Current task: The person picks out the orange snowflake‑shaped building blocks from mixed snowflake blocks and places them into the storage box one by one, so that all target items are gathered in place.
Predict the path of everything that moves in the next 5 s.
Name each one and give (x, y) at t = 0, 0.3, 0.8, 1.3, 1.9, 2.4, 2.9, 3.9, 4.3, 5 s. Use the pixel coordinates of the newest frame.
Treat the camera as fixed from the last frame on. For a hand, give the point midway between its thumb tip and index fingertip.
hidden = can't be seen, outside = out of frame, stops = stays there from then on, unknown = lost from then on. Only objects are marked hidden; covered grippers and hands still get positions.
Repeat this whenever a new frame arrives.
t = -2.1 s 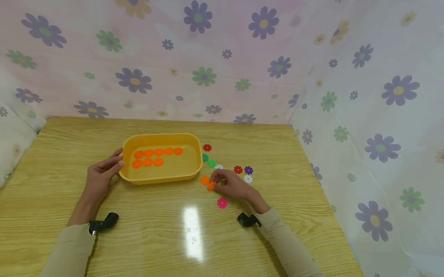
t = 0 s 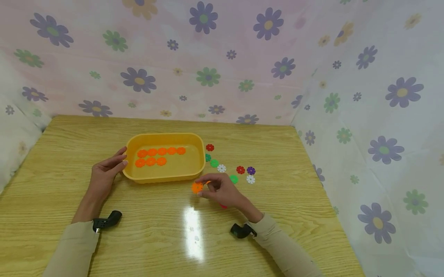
orange snowflake block: (198, 187) (193, 180) (180, 162) (173, 154) (170, 159) stops
right hand: (202, 189) (197, 182) (185, 162) (177, 154) (172, 160) stops

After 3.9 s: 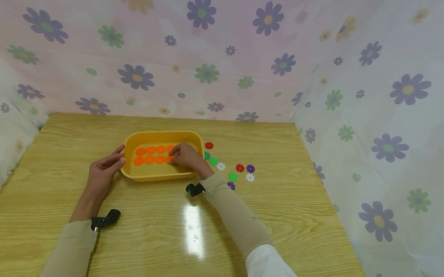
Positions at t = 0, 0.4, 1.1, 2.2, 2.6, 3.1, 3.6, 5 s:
orange snowflake block: (207, 179) (207, 179) (207, 179) (207, 179) (207, 179) (207, 178) (206, 177) (208, 164)
right hand: (172, 160) (172, 160) (173, 160) (211, 147) (210, 167) (208, 177) (208, 178) (213, 161)

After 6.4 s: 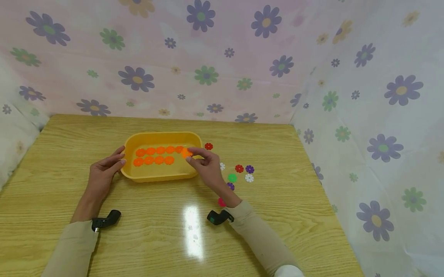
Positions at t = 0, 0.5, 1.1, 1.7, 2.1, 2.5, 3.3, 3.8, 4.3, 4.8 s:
orange snowflake block: (187, 153) (180, 146) (177, 153) (179, 159) stops
right hand: (191, 155) (185, 147) (182, 151) (184, 157) stops

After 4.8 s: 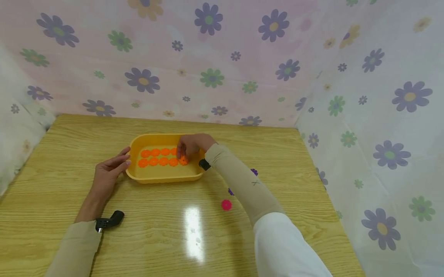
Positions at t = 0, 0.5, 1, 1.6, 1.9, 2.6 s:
right hand: (187, 160) (187, 161) (187, 162) (189, 162) (186, 162) (168, 140)

